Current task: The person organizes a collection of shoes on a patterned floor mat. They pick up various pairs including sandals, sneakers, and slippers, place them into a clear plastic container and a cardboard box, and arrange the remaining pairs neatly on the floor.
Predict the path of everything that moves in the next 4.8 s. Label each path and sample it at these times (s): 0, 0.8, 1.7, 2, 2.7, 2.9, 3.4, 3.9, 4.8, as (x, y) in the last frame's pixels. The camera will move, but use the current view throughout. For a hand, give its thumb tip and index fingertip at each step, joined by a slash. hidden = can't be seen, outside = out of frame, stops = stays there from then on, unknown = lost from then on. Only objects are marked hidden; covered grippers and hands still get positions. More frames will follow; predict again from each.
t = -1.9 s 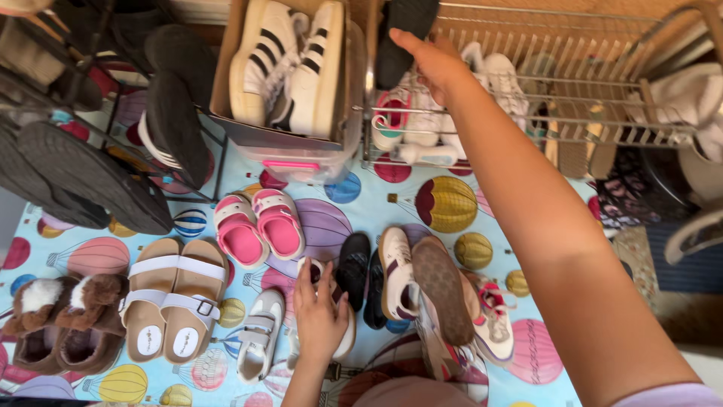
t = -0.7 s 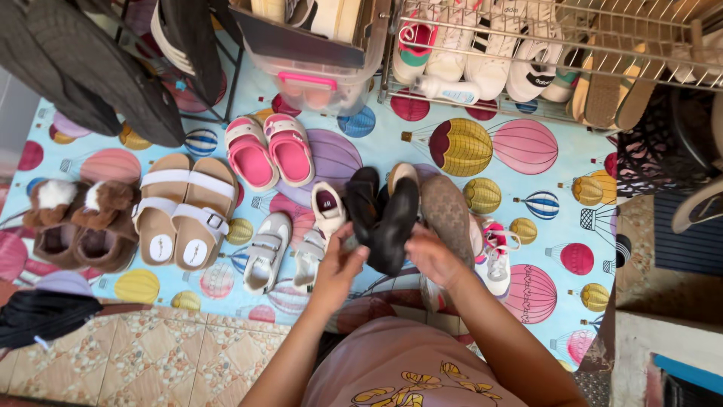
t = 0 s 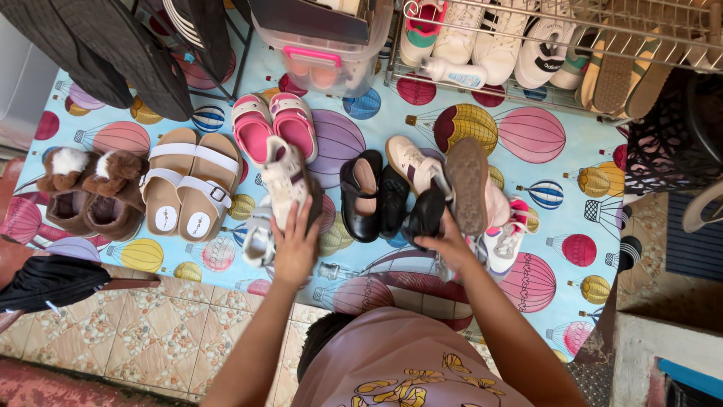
black Mary Jane shoe: (426, 217) (427, 243) (398, 245) (387, 234) (327, 244) (340, 242) (347, 251) (332, 229) (290, 236)
black Mary Jane shoe: (361, 196) (372, 204) (363, 259) (354, 252) (364, 249) (362, 266) hidden hidden (357, 254)
cream sneaker with purple stripe: (287, 184) (274, 160) stops
grey and white velcro sneaker: (311, 209) (283, 200) stops
left hand: (310, 241)/(319, 218) (388, 183)/(382, 163) (358, 277)/(340, 270) (352, 239)/(337, 219) (323, 238)/(320, 234) (335, 242)/(328, 236) (329, 237)/(344, 227) (306, 229)/(340, 218) (262, 242)/(285, 232)
right hand: (417, 242)/(430, 197) (448, 233)/(410, 237) (413, 255)/(394, 242) (401, 248)/(382, 229) (361, 252)/(353, 245) (343, 237)/(347, 203) (350, 191)/(346, 200) (340, 260)/(339, 220) (353, 245)/(345, 220)

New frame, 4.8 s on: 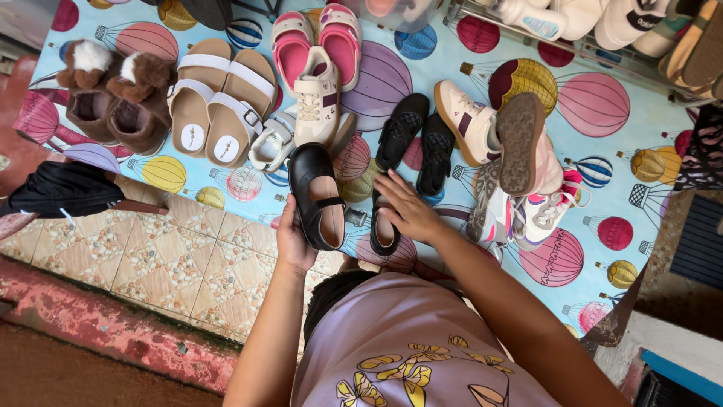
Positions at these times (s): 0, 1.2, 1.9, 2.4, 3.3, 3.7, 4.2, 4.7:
black Mary Jane shoe: (316, 194) (360, 212) (386, 213) (380, 219) (372, 215) (366, 215) (487, 142) outside
black Mary Jane shoe: (384, 220) (386, 224) (371, 198) (396, 201) (357, 213) (350, 201) (469, 112) outside
left hand: (287, 198)/(311, 190) (340, 205)/(362, 205) (360, 223)/(369, 189) (375, 213)/(363, 196) (367, 222)/(357, 206) (360, 226)/(360, 210) (468, 171)/(464, 121) outside
right hand: (380, 211)/(374, 183) (400, 212)/(401, 193) (399, 219)/(387, 186) (384, 227)/(399, 199) (378, 224)/(383, 205) (372, 224)/(379, 200) (486, 184)/(519, 139) outside

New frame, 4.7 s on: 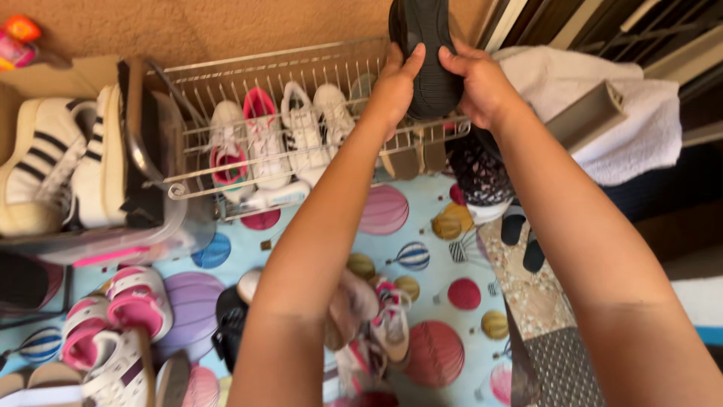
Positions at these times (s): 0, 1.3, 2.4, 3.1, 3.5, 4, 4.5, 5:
black Mary Jane shoe: (429, 57) (433, 50) (450, 63) (450, 63) (450, 63) hidden hidden hidden
black Mary Jane shoe: (401, 40) (410, 35) (429, 66) (429, 66) (429, 66) hidden hidden hidden
pair of small black shoes: (232, 326) (232, 326) (232, 326) (232, 326) (261, 321) (216, 281) (207, 286) (207, 286)
pale pink sneaker with brown sole: (342, 311) (342, 311) (342, 311) (342, 311) (333, 297) (292, 360) (284, 363) (246, 378)
pale pink sneaker with brown sole: (361, 300) (361, 300) (361, 300) (361, 300) (361, 300) (361, 300) (336, 248) (297, 294)
left hand: (418, 47)/(399, 42) (426, 46)/(402, 42) (375, 107)/(340, 73) (301, 342)/(267, 320) (312, 357)/(291, 334) (254, 317)/(242, 293) (293, 379)/(269, 348) (243, 395)/(230, 378)
right hand: (442, 51)/(429, 41) (486, 19)/(460, 29) (533, 69)/(523, 60) (350, 316)/(362, 282) (337, 329)/(347, 308) outside/(312, 390) (341, 263)/(348, 229) (309, 316)/(285, 287)

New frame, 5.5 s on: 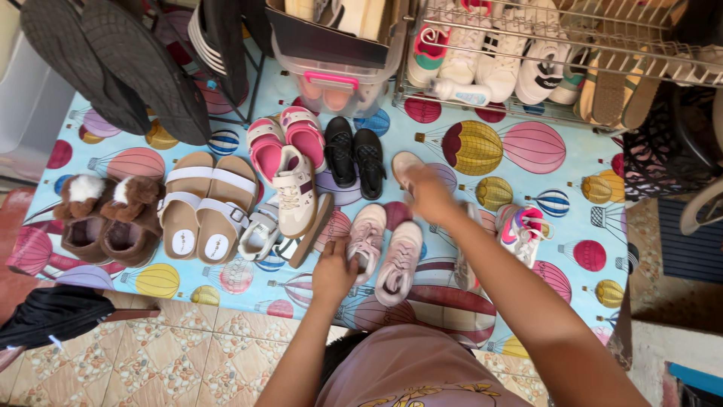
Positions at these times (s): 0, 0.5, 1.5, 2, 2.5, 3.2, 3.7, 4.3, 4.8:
cream sneaker with purple stripe: (295, 191) (295, 191) (295, 191) (295, 191) (287, 183) (292, 178) (345, 234) (402, 161) (405, 164)
cream sneaker with purple stripe: (407, 170) (407, 170) (407, 170) (407, 170) (413, 180) (438, 145) (440, 155) stops
pair of small black shoes: (355, 157) (355, 157) (390, 147) (503, 149) (503, 155) stops
pale pink sneaker with brown sole: (365, 242) (358, 234) (364, 238) (365, 241) (341, 236) stops
grey and white velcro sneaker: (260, 233) (260, 233) (260, 233) (260, 233) (260, 233) (260, 233) (260, 233) (272, 207) (270, 220)
left hand: (357, 257)/(347, 237) (354, 261)/(343, 241) (355, 263)/(345, 245) (357, 260)/(345, 243) (311, 222)/(303, 204) (304, 195)/(275, 171) (320, 243)/(326, 198) (275, 226)/(262, 200) (270, 242)/(253, 214)
right hand: (405, 197)/(401, 169) (392, 162)/(400, 151) (392, 193)/(398, 179) (492, 184)/(500, 169) (409, 218)/(412, 212) (425, 181)/(426, 168) (368, 253)/(368, 236) (389, 193)/(410, 181) (304, 260)/(291, 248)

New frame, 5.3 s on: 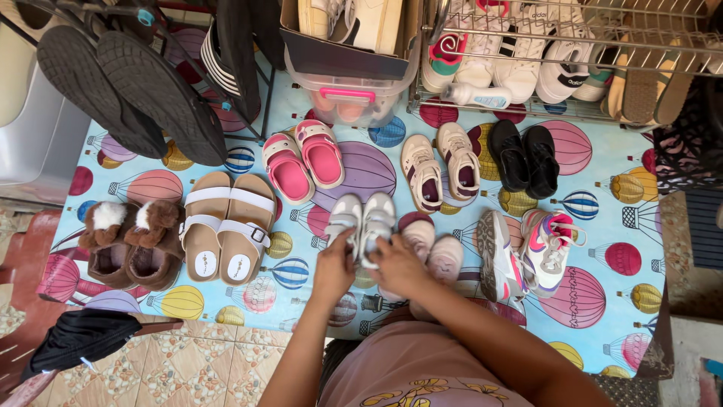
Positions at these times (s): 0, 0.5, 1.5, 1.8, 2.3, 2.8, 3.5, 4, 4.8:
pale pink sneaker with brown sole: (415, 243) (415, 243) (426, 256) (428, 258) (419, 257) (433, 252) (434, 253) (430, 256) (427, 244)
pale pink sneaker with brown sole: (442, 266) (442, 266) (476, 270) (477, 272) (474, 274) (518, 281) (557, 293) (579, 279) (530, 265)
grey and white velcro sneaker: (342, 224) (362, 208) (375, 226) stops
grey and white velcro sneaker: (376, 226) (396, 210) (398, 218) stops
left hand: (349, 257)/(354, 229) (371, 244)/(372, 211) (417, 302)/(430, 286) (416, 291)/(411, 275) (414, 284)/(410, 267) (434, 283)/(423, 245) (429, 282)/(421, 244) (429, 276)/(416, 242) (427, 275)/(413, 237)
right hand: (369, 273)/(372, 259) (381, 257)/(383, 241) (466, 287)/(482, 261) (463, 286)/(480, 276) (472, 259)/(460, 264) (496, 276)/(491, 249) (485, 261)/(511, 228) (463, 237)/(508, 222) (475, 236)/(490, 216)

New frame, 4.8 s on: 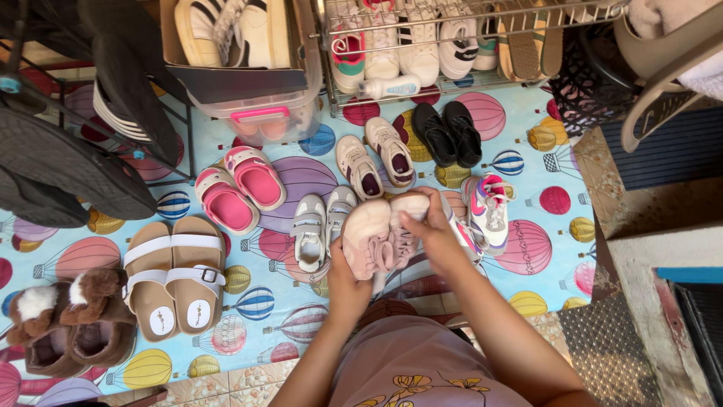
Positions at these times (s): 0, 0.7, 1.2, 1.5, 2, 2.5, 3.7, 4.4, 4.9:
pale pink sneaker with brown sole: (367, 237) (354, 213) (363, 197) (371, 199) (379, 188) (398, 173) outside outside outside
pale pink sneaker with brown sole: (407, 224) (383, 213) (405, 219) (416, 218) (426, 212) (434, 211) outside outside outside
left hand: (371, 266)/(349, 233) (370, 249)/(352, 213) (377, 240)/(345, 198) (380, 242)/(352, 198) (386, 235)/(351, 187) (403, 190)/(404, 176) outside outside (324, 43)/outside
right hand: (402, 216)/(412, 194) (413, 248)/(405, 255) (424, 222)/(431, 194) (432, 224)/(421, 195) (440, 212)/(430, 194) (451, 214)/(432, 186) outside outside outside

